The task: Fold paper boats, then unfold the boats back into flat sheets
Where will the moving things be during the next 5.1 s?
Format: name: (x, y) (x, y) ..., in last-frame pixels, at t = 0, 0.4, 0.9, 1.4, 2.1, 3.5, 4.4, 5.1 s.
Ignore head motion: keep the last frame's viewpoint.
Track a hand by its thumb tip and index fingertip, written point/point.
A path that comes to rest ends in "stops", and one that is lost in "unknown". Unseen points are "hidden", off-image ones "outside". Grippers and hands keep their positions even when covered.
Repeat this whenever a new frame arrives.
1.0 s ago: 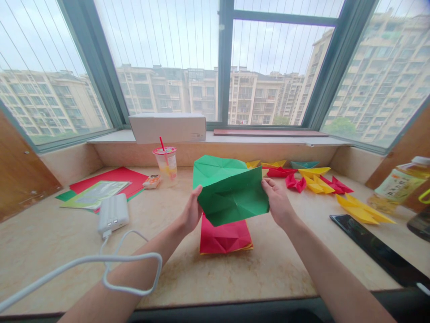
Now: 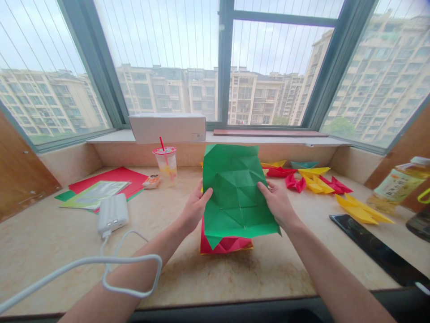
green paper sheet: (236, 193) (237, 192) (240, 183) (247, 180) (257, 183) (289, 227) (295, 227) (302, 224)
large bright yellow paper boat / sheet: hidden hidden (207, 184) (207, 184) (207, 184) (207, 184) (208, 185) (240, 186)
left hand: (215, 189)/(212, 174) (216, 190)/(218, 183) (219, 192)/(218, 184) (228, 211)/(231, 200) (225, 201)/(227, 211) (222, 210)/(218, 218) (204, 199)/(210, 194) (235, 226)/(244, 223)
right hand: (258, 183)/(254, 182) (259, 182)/(255, 180) (264, 179)/(261, 178) (271, 177)/(269, 175) (276, 176)/(276, 175) (262, 214)/(258, 198) (248, 193)/(245, 187) (240, 194)/(236, 198)

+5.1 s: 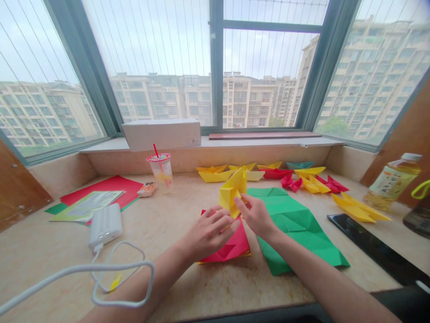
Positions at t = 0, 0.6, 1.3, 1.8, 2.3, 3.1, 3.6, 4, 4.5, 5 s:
large bright yellow paper boat / sheet: (233, 191) (224, 198) (227, 206) (228, 207) (229, 200) (223, 181) (222, 178) (237, 205) (240, 216) (236, 224)
left hand: (232, 233)/(241, 228) (216, 203)/(212, 192) (213, 203)/(219, 202) (214, 207)/(222, 204) (213, 201)/(218, 196) (192, 186)/(195, 183) (194, 184)/(195, 182) (205, 194)/(208, 193) (196, 187)/(207, 189) (195, 185)/(198, 189)
right hand: (235, 198)/(233, 203) (233, 210)/(229, 192) (235, 210)/(229, 202) (236, 210)/(236, 206) (243, 195)/(239, 195) (260, 182)/(254, 186) (260, 183)/(264, 197) (275, 175)/(265, 184) (272, 180)/(266, 184) (266, 184)/(259, 186)

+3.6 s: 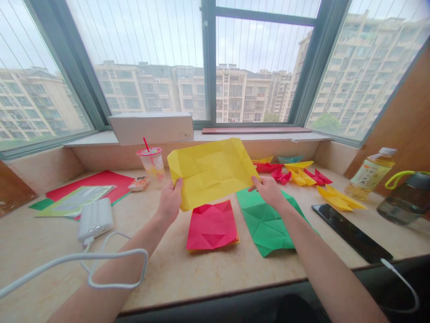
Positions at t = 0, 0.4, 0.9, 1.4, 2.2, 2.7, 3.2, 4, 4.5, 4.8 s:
large bright yellow paper boat / sheet: (212, 172) (225, 198) (226, 209) (221, 217) (224, 187) (267, 205) (287, 212) (272, 213) (271, 214) (269, 216)
left hand: (185, 179)/(187, 176) (196, 188)/(199, 187) (187, 182)/(198, 184) (186, 180)/(190, 184) (183, 179)/(184, 188) (192, 188)/(194, 196) (211, 214)/(218, 208) (210, 220)/(214, 217) (215, 227)/(223, 214) (220, 239)/(227, 221)
right hand: (250, 177)/(254, 190) (264, 169)/(255, 178) (261, 174)/(256, 178) (255, 178)/(250, 180) (268, 168)/(263, 172) (314, 200)/(310, 194) (347, 218)/(341, 210) (294, 244)/(294, 231) (262, 206)/(260, 193) (260, 220)/(255, 205)

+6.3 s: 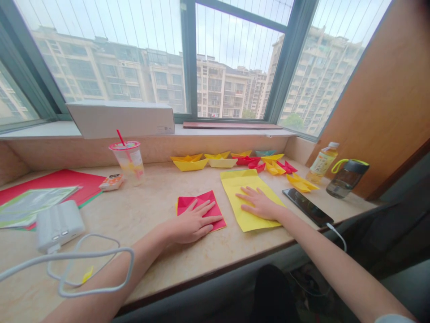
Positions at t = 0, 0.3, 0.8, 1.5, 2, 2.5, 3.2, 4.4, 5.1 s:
small golden yellow paper boat / sheet: (302, 183) (302, 183) (294, 180) (195, 190) (197, 183) (201, 194) (201, 214) (201, 214) (198, 192)
stack of red and yellow creased paper squares: (201, 213) (201, 213) (201, 213) (201, 213) (201, 213) (201, 213) (201, 213) (177, 231) (192, 190)
left hand: (213, 227)/(223, 218) (212, 221)/(222, 214) (192, 192)/(194, 199) (189, 182)/(195, 184) (184, 180)/(179, 171) (191, 184)/(191, 181) (196, 201)/(196, 204) (208, 222)/(214, 202) (191, 184)/(194, 183)
right hand: (242, 208)/(236, 196) (265, 179)/(262, 176) (296, 183)/(297, 184) (210, 181)/(207, 181) (218, 178)/(217, 177) (215, 180)/(213, 183) (212, 200)/(208, 184) (209, 196)/(209, 182) (211, 185)/(206, 184)

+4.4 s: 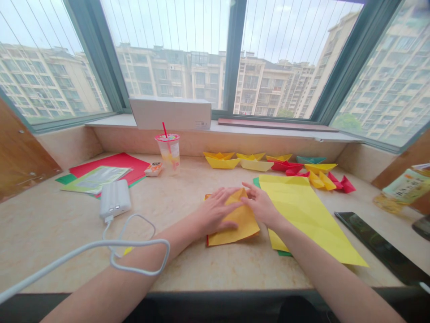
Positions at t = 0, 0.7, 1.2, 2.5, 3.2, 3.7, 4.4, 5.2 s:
small golden yellow paper boat / sheet: (232, 218) (233, 194) (231, 195) (214, 205) stops
stack of red and yellow creased paper squares: (210, 235) (232, 195) (231, 197) (222, 216) stops
pale yellow paper boat / sheet: (257, 165) (257, 165) (257, 165) (249, 164) (254, 156) (232, 194) (239, 180) (229, 194)
left hand: (237, 227)/(245, 206) (224, 182)/(226, 181) (217, 179)/(222, 179) (226, 211)/(230, 206) (228, 197)/(226, 181) (233, 195)/(235, 186) (235, 199)/(233, 179) (225, 185)/(228, 187)
right hand: (240, 198)/(241, 183) (246, 188)/(239, 185) (241, 192)/(239, 193) (258, 164)/(255, 158) (258, 162)/(258, 161) (241, 196)/(235, 192) (244, 198)/(235, 191) (243, 199)/(235, 188)

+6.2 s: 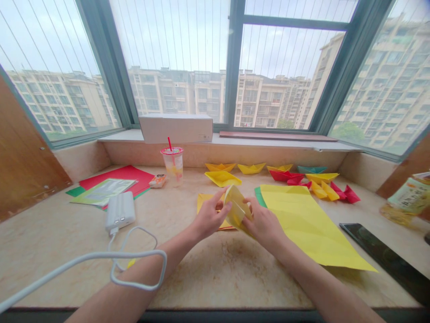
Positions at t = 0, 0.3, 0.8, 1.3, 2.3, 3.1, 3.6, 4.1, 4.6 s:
pale yellow paper boat / sheet: (236, 205) (231, 207) (232, 207) (233, 207) (235, 204) (233, 206) (234, 218) (238, 189) (234, 204)
left hand: (232, 202)/(233, 190) (220, 195)/(224, 188) (217, 190)/(220, 190) (216, 196)/(218, 195) (231, 200)/(227, 192) (228, 193)/(232, 191) (223, 189)/(240, 198) (206, 177)/(209, 178) (209, 184)/(211, 175)
right hand: (243, 214)/(242, 203) (242, 213)/(236, 201) (240, 211)/(236, 204) (241, 212)/(238, 205) (254, 202)/(245, 196) (247, 200)/(242, 201) (243, 203)/(238, 203) (279, 180)/(276, 180) (276, 184)/(266, 191)

